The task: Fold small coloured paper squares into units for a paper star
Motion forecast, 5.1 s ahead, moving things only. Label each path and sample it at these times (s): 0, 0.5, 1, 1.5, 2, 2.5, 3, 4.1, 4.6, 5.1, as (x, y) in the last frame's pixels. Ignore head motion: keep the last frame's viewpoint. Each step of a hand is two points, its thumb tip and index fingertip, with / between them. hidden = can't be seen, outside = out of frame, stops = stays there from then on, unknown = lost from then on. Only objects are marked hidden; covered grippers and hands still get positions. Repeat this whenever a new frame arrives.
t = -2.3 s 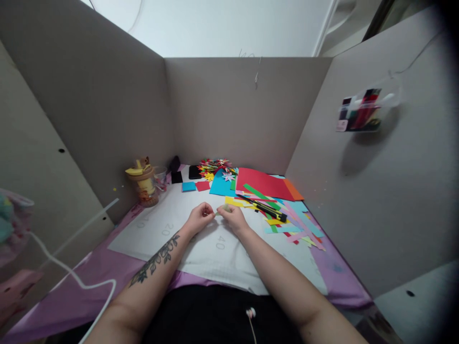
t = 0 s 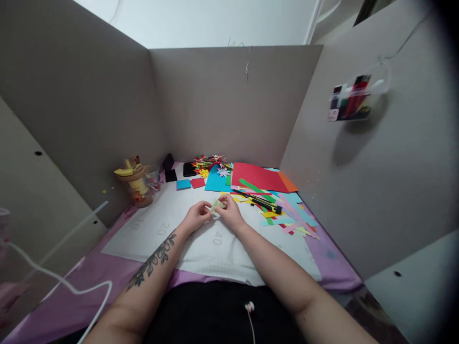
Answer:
left hand: (212, 216)/(211, 209) (212, 217)/(212, 210) (212, 213)/(211, 212) (210, 211)/(209, 212) (208, 210)/(209, 208) (208, 209)/(208, 211) (209, 210)/(211, 212) (205, 207)/(206, 210) (209, 209)/(208, 209) (207, 205)/(207, 209)
right hand: (217, 208)/(221, 200) (218, 208)/(221, 201) (214, 212)/(215, 206) (215, 211)/(215, 209) (216, 211)/(213, 210) (216, 212)/(213, 213) (214, 210)/(213, 212) (218, 205)/(217, 205) (214, 208)/(214, 211) (217, 208)/(215, 209)

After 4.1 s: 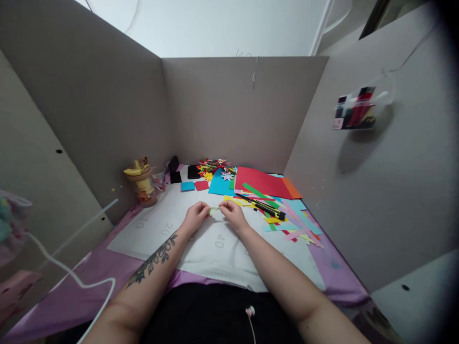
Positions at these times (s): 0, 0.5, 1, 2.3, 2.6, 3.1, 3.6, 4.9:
left hand: (209, 209)/(209, 211) (213, 211)/(211, 211) (211, 207)/(210, 211) (214, 212)/(214, 210) (214, 214)/(212, 208) (214, 216)/(213, 211) (213, 212)/(214, 215) (213, 211)/(214, 211)

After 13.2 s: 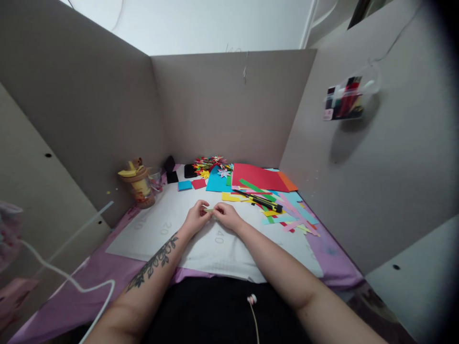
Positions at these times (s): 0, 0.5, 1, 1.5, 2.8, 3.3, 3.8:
pale green folded paper: (211, 212) (211, 213) (212, 213) (211, 211) (221, 207) (221, 205) (219, 204)
blue paper square: (185, 185) (185, 185) (185, 185) (185, 185) hidden (187, 200) (187, 201)
right hand: (215, 212)/(214, 215) (215, 212)/(216, 215) (216, 212)/(217, 215) (217, 211)/(218, 214) (227, 202)/(225, 205) (226, 201)/(225, 204) (218, 212)/(218, 214)

